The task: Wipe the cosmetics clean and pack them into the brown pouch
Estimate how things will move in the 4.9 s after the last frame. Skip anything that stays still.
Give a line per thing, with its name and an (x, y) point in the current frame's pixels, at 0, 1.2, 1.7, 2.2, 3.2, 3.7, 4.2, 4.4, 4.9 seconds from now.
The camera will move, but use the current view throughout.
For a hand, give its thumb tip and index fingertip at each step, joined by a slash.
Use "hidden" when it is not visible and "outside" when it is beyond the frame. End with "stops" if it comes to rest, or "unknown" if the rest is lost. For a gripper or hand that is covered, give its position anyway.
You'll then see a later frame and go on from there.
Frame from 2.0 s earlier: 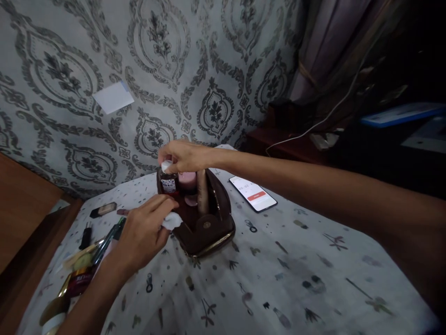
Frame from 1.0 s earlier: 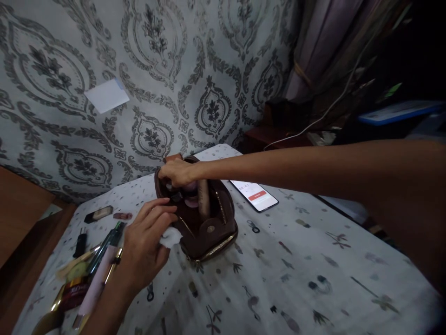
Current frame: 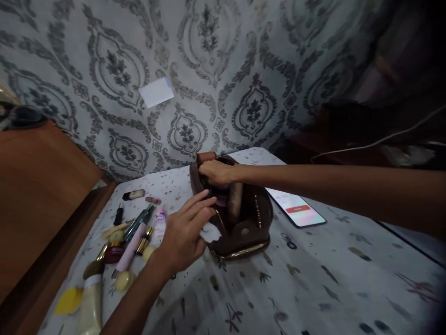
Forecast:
white wipe: (210, 233) (205, 236) (206, 235) (193, 243) (182, 248) (144, 223) (149, 229) (151, 231) (155, 237)
foundation bottle with black cap: (134, 195) (134, 195) (134, 195) (134, 195) (134, 195) (134, 195) (133, 195) (135, 195) (161, 229)
left hand: (194, 235)/(219, 218) (189, 237)/(218, 218) (189, 237)/(217, 219) (178, 246)/(207, 222) (170, 250)/(193, 233) (145, 221)/(155, 208) (134, 194)/(134, 190) (136, 196)/(138, 194) (143, 232)/(163, 219)
right hand: (207, 181)/(201, 180) (219, 179)/(212, 176) (222, 179)/(217, 181) unknown

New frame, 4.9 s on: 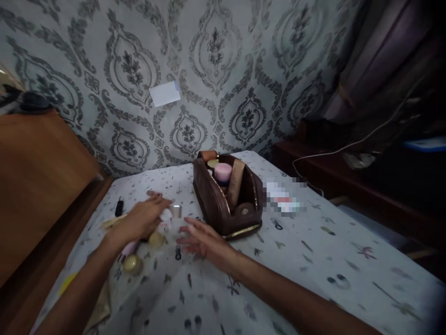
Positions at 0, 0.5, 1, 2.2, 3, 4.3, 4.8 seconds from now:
white wipe: (166, 220) (167, 241) (154, 241) (187, 255) (170, 242) (171, 249) (156, 260)
foundation bottle with black cap: (173, 211) (185, 236) (179, 243) (195, 257) (185, 257) (185, 265) (177, 260)
left hand: (155, 215)/(173, 205) (174, 235)/(175, 219) (162, 232)/(161, 224) (186, 248)/(189, 229) (177, 239)/(180, 238) (177, 245)/(183, 244) (152, 226)/(167, 235)
right hand: (189, 225)/(182, 222) (195, 237)/(193, 234) (190, 252)/(186, 243) (191, 253)/(186, 247) (192, 269)/(181, 254) (195, 274)/(175, 263) (183, 271)/(179, 244)

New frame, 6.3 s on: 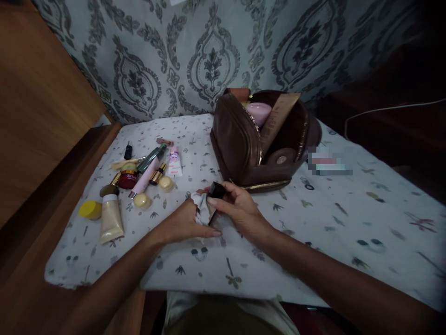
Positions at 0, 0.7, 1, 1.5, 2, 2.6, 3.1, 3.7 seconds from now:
white wipe: (202, 208) (196, 201) (206, 210) (200, 206) (204, 207) (199, 194) (184, 216) (231, 171)
foundation bottle with black cap: (213, 199) (211, 203) (216, 198) (217, 191) (215, 193) (213, 200) (217, 198) (319, 152)
left hand: (224, 233)/(221, 207) (208, 204)/(213, 195) (211, 222)/(213, 183) (200, 216)/(208, 187) (197, 214)/(209, 187) (200, 202)/(201, 174) (195, 190)/(194, 191) (242, 171)/(238, 158)
right hand: (207, 199)/(208, 192) (206, 197)/(210, 193) (207, 196)/(215, 193) (215, 186)/(211, 185) (221, 180)/(214, 197) (202, 212)/(206, 204) (217, 209)/(216, 191) (358, 159)/(336, 133)

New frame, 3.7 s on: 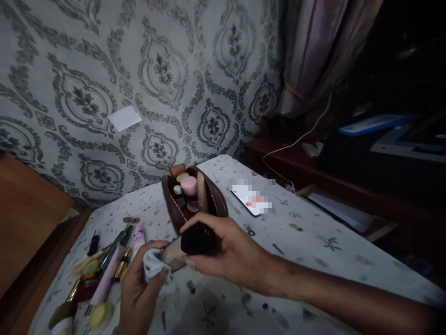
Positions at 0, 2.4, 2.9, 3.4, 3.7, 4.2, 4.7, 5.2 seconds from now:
white wipe: (155, 265) hidden hidden hidden (145, 190) (161, 289) (135, 299) (113, 307)
foundation bottle with black cap: (187, 247) (174, 178) (176, 182) (174, 183) (174, 183) (174, 183) hidden hidden
right hand: (183, 264)/(181, 240) (181, 175)/(169, 178) (179, 175)/(174, 183) (187, 160)/(178, 168) (203, 156)/(194, 163) (185, 334)/(169, 324) outside (122, 265)/(123, 263)

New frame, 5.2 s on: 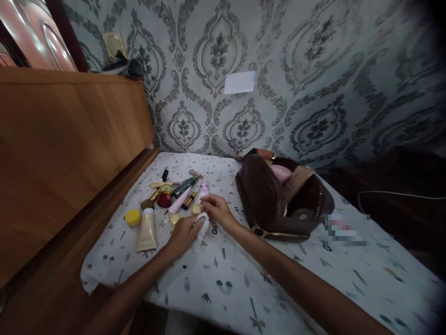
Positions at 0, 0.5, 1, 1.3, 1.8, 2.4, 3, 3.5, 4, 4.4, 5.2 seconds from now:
white wipe: (203, 224) (217, 233) (207, 222) (199, 214) (181, 212) (200, 204) (194, 199) (194, 200) (211, 201) (217, 217) (204, 203)
dark green bottle: (184, 187) (184, 189) (186, 185) (194, 199) (196, 221) (210, 226) (210, 226) (208, 222) (214, 225) (218, 211) (213, 227)
left hand: (206, 217)/(197, 233) (214, 234)/(209, 238) (211, 235)/(210, 234) (197, 218)/(200, 201) (181, 192)/(185, 206) (201, 195)/(198, 204) (211, 208)/(202, 205) (199, 198)/(200, 200) (212, 210)/(217, 197) (222, 219)/(227, 219) (207, 201)/(207, 195)
right hand: (202, 202)/(198, 201) (192, 188)/(181, 186) (192, 188)/(189, 182) (195, 209)/(200, 209) (192, 230)/(198, 231) (212, 216)/(207, 229) (213, 217)/(206, 222) (212, 218)/(207, 223) (217, 212)/(213, 214) (222, 211)/(221, 205) (219, 209)/(205, 222)

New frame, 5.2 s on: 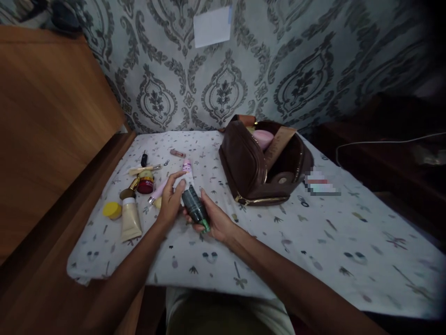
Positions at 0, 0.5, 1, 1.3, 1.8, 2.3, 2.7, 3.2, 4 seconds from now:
white wipe: (183, 183) (166, 182) (187, 183) (199, 190) (192, 183) (185, 180) (197, 187) (201, 199) (179, 190)
dark green bottle: (194, 206) (183, 200) (192, 196) (197, 183) (193, 189) (194, 200) (198, 187) (206, 183) (195, 195)
left hand: (184, 180)/(185, 174) (167, 175)/(167, 167) (187, 185)/(181, 166) (201, 197)/(197, 173) (193, 189)/(189, 168) (184, 182)/(181, 165) (198, 193)/(201, 176) (200, 202)/(208, 204) (188, 185)/(187, 181)
right hand: (199, 187)/(185, 202) (189, 197)/(185, 199) (195, 192)/(192, 195) (202, 188)/(202, 181) (198, 189)/(196, 192) (196, 190)/(191, 188) (205, 181)/(197, 189) (214, 177)/(205, 189) (200, 187)/(192, 200)

